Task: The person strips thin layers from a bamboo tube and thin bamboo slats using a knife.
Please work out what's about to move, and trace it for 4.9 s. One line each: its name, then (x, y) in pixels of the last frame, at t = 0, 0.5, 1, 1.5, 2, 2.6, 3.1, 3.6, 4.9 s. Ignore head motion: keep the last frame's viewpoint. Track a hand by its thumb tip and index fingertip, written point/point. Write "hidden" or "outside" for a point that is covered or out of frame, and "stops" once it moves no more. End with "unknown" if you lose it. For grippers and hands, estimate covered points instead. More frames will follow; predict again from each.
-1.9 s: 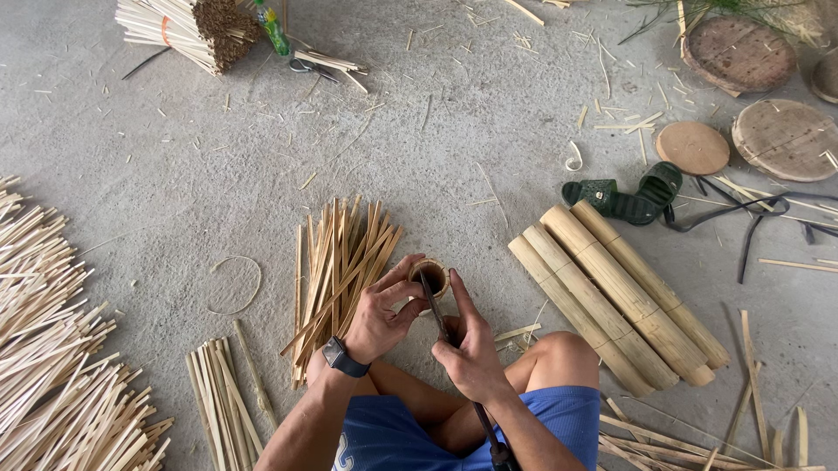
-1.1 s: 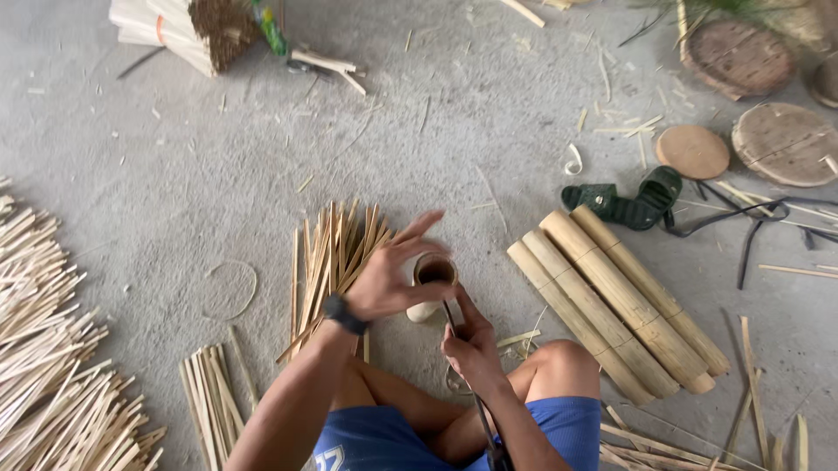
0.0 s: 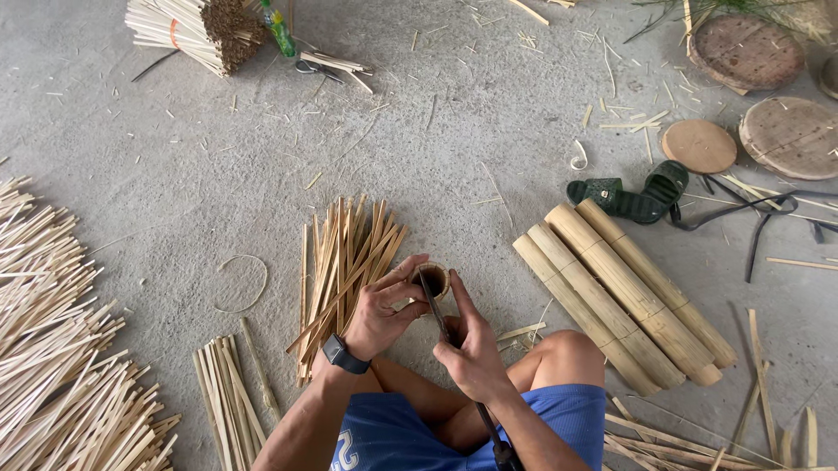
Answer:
short hollow bamboo tube: (429, 285) (429, 282) (428, 278) (433, 281) (431, 282) (441, 280) (430, 284) (440, 284) (444, 271)
long knife with dark handle: (462, 370) (482, 403) (463, 374) (466, 367) (466, 370) (480, 380) (481, 378) (495, 375) (494, 406)
left hand: (428, 310)/(429, 296) (488, 278)/(476, 248) (421, 298)/(420, 289) (431, 306)/(432, 296) (425, 303)/(426, 293) (451, 291)/(448, 260) (430, 305)/(427, 295) (440, 300)/(433, 289) (533, 326)/(539, 286)
right hand: (442, 348)/(459, 273) (439, 346)/(444, 297) (444, 340)/(454, 277) (446, 347)/(459, 271) (445, 350)/(457, 272) (456, 342)/(467, 286) (459, 365)/(452, 297) (467, 359)/(480, 285) (451, 355)/(452, 336)

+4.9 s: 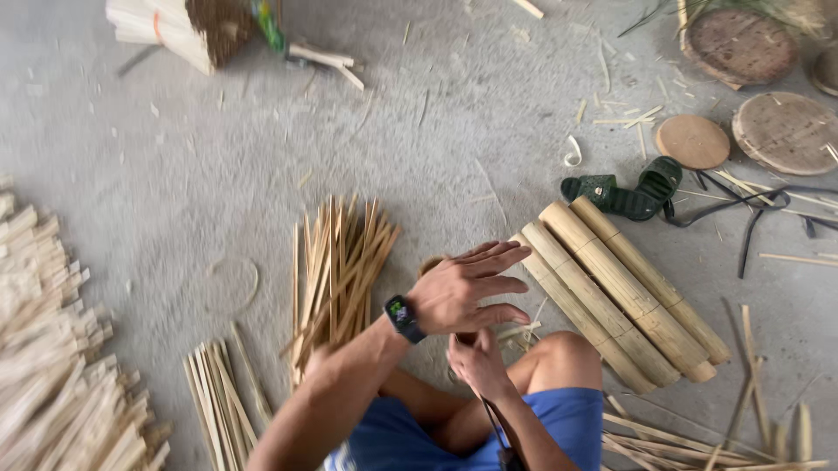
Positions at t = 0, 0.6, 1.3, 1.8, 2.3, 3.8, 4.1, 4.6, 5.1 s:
short hollow bamboo tube: (433, 268) (437, 286) (436, 287) (434, 288) (434, 289) (428, 288) (428, 285) (434, 272) (440, 259)
long knife with dark handle: (484, 403) (481, 379) (467, 371) (468, 373) (466, 376) (461, 372) (464, 371) (474, 392) (482, 378)
left hand: (523, 326)/(528, 285) (437, 306)/(427, 293) (439, 316)/(433, 302) (437, 317)/(435, 302) (437, 310)/(438, 301) (428, 316)/(425, 303) (428, 315)/(428, 302) (511, 320)/(518, 300) (450, 288)/(458, 268)
right hand: (442, 353)/(442, 334) (461, 363)/(465, 294) (450, 355)/(466, 276) (450, 356)/(462, 277) (446, 358)/(457, 279) (440, 349)/(454, 274) (443, 351)/(456, 276) (437, 336)/(444, 325) (447, 321)/(451, 274)

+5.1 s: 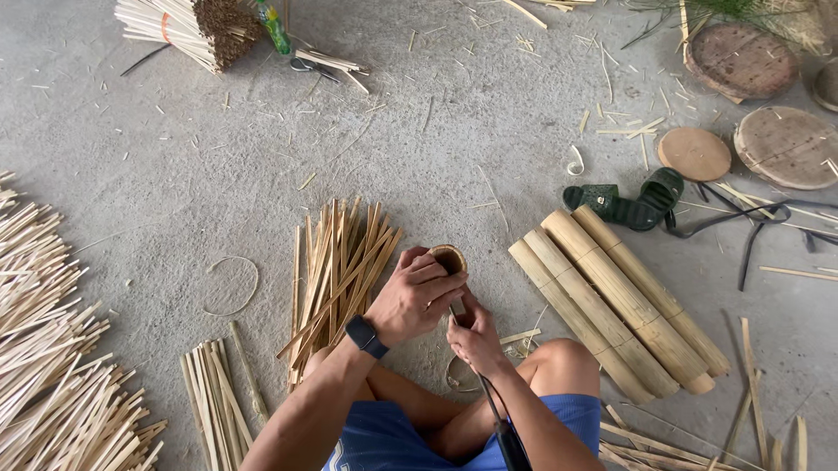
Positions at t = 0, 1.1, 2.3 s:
short hollow bamboo tube: (445, 267) (438, 256) (418, 233)
long knife with dark handle: (483, 386) (473, 392) (455, 372)
left hand: (454, 296)/(463, 276) (462, 290)/(470, 267) (445, 247)/(449, 227)
right hand: (449, 328)/(454, 281) (442, 338)/(453, 300) (428, 415)/(438, 354)

